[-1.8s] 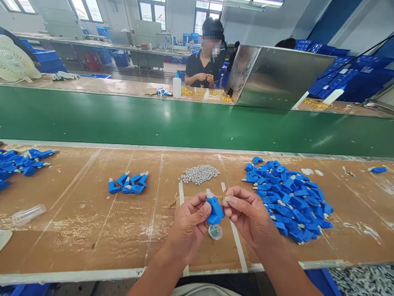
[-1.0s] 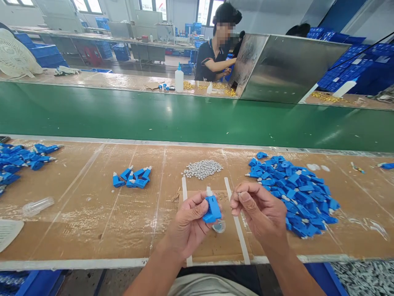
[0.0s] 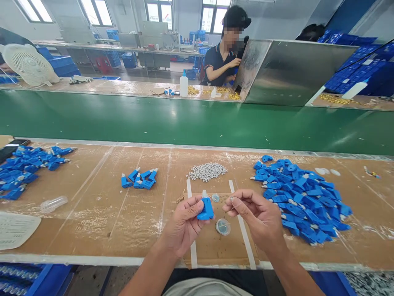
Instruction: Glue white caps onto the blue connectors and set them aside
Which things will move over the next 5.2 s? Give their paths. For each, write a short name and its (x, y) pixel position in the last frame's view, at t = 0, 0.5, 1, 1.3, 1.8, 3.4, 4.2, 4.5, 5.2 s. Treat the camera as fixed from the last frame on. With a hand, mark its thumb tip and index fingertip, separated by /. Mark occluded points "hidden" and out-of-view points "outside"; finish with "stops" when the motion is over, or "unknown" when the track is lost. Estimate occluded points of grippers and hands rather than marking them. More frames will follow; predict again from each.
small white cap: (231, 200) (231, 201) (221, 205) (222, 206) (222, 203) hidden (212, 213) stops
left hand: (204, 203)/(210, 202) (201, 204)/(200, 196) (208, 211)/(205, 199) (197, 211)/(204, 203) (196, 204)/(197, 202) (205, 217)/(206, 199) (203, 213)/(204, 199) stops
right hand: (233, 200)/(230, 201) (232, 202)/(228, 205) (224, 207)/(219, 210) (225, 205)/(222, 209) (226, 203)/(225, 200) (229, 221)/(227, 222) (212, 212)/(212, 219) stops

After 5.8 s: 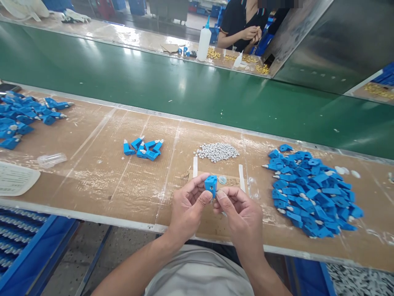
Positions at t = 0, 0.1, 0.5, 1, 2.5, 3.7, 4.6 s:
blue connector: (211, 185) (210, 185) (211, 186) (220, 181) (243, 191) (121, 148) (121, 148)
blue connector: (285, 149) (285, 149) (285, 149) (285, 149) (285, 149) (285, 149) (279, 134)
small white cap: (216, 193) (215, 193) (216, 194) (225, 188) hidden hidden hidden
left hand: (213, 192)/(210, 175) (212, 192)/(210, 175) (214, 193)/(210, 176) (221, 184)/(225, 175) (228, 189)/(240, 188) (103, 158)/(105, 155) (230, 211)/(226, 197)
right hand: (219, 192)/(217, 197) (218, 192)/(216, 198) (218, 195)/(217, 197) (231, 188)/(217, 183) (259, 194)/(238, 173) unknown

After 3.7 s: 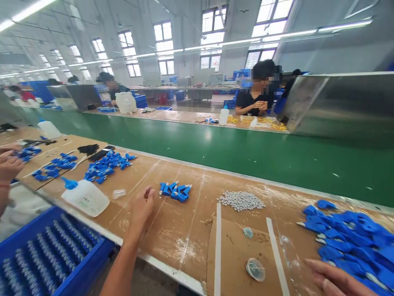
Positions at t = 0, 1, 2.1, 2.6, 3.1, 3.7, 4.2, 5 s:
blue connector: (326, 206) (301, 184) (226, 232) (224, 233) (227, 240) (250, 264) (251, 266) (246, 266)
thin wooden glue stick: (241, 228) (241, 228) (258, 257) (257, 258) (261, 261) (268, 256) (264, 251) (265, 258)
left hand: (152, 193)/(152, 191) (247, 251)/(245, 240) (228, 229)/(229, 227) (224, 228)/(227, 228) (227, 230)/(232, 234) (248, 251)/(257, 258) (248, 253)/(260, 263) (243, 252)/(254, 261)

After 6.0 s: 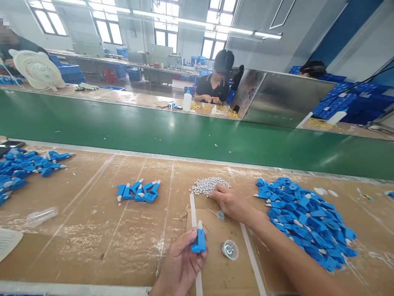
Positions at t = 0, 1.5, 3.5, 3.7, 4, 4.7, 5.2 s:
blue connector: (199, 241) (219, 235) (125, 202) stops
blue connector: hidden hidden hidden (258, 175) (258, 179) (260, 221) (214, 223)
thin wooden glue stick: (213, 212) (213, 212) (213, 212) (213, 212) (213, 212) (226, 228) (237, 241)
left hand: (198, 233)/(200, 232) (219, 224)/(225, 223) unknown
right hand: (219, 196)/(211, 201) (228, 226)/(225, 229) (269, 179)/(267, 173) (253, 176)/(252, 171) (250, 176)/(249, 171) (261, 213)/(248, 211) (238, 240)/(237, 243)

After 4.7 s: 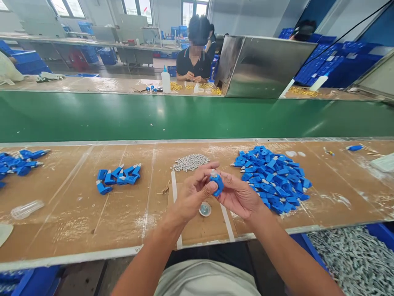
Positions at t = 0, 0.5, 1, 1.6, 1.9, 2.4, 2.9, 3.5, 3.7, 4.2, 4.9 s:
blue connector: (216, 184) (185, 193) (188, 199) (199, 209) (198, 209) (198, 211) (190, 209) (184, 210) (185, 210) (184, 211) (193, 196)
thin wooden glue stick: (202, 196) (209, 206) (212, 205) (206, 200) (206, 199) (204, 202) (209, 210) (189, 185) (189, 185) (189, 185) hidden
left hand: (215, 183)/(220, 176) (187, 190)/(188, 188) (187, 194)/(193, 194) (197, 201)/(205, 207) (197, 201)/(206, 208) (197, 203)/(207, 208) (187, 204)/(195, 204) (181, 203)/(190, 203) (183, 202)/(192, 204) (182, 202)/(191, 205) (191, 189)/(201, 191)
right hand: (218, 177)/(211, 178) (207, 204)/(208, 207) (218, 199)/(218, 202) (217, 198)/(215, 198) (214, 198)/(213, 197) (213, 204)/(209, 204) (216, 207)/(214, 208) (204, 168)/(202, 170) (199, 169)/(196, 172) (194, 168)/(195, 172) (201, 186)/(201, 189)

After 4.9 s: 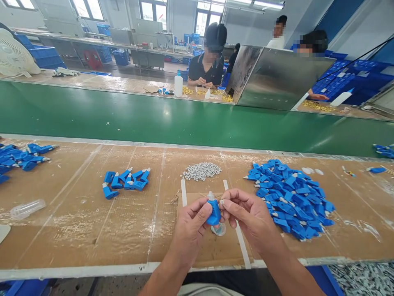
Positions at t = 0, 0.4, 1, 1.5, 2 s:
blue connector: (213, 212) (211, 215) (206, 218) (206, 223) (192, 223)
small white cap: (222, 202) (217, 207) (212, 212) (212, 217) (195, 213)
left hand: (212, 203)/(221, 206) (210, 207)/(219, 204) (207, 211)/(219, 218) (207, 217)/(217, 232) (194, 220)/(202, 219)
right hand: (223, 201)/(221, 205) (219, 206)/(217, 211) (212, 211)/(214, 215) (211, 217)/(216, 220) (215, 218)/(211, 216)

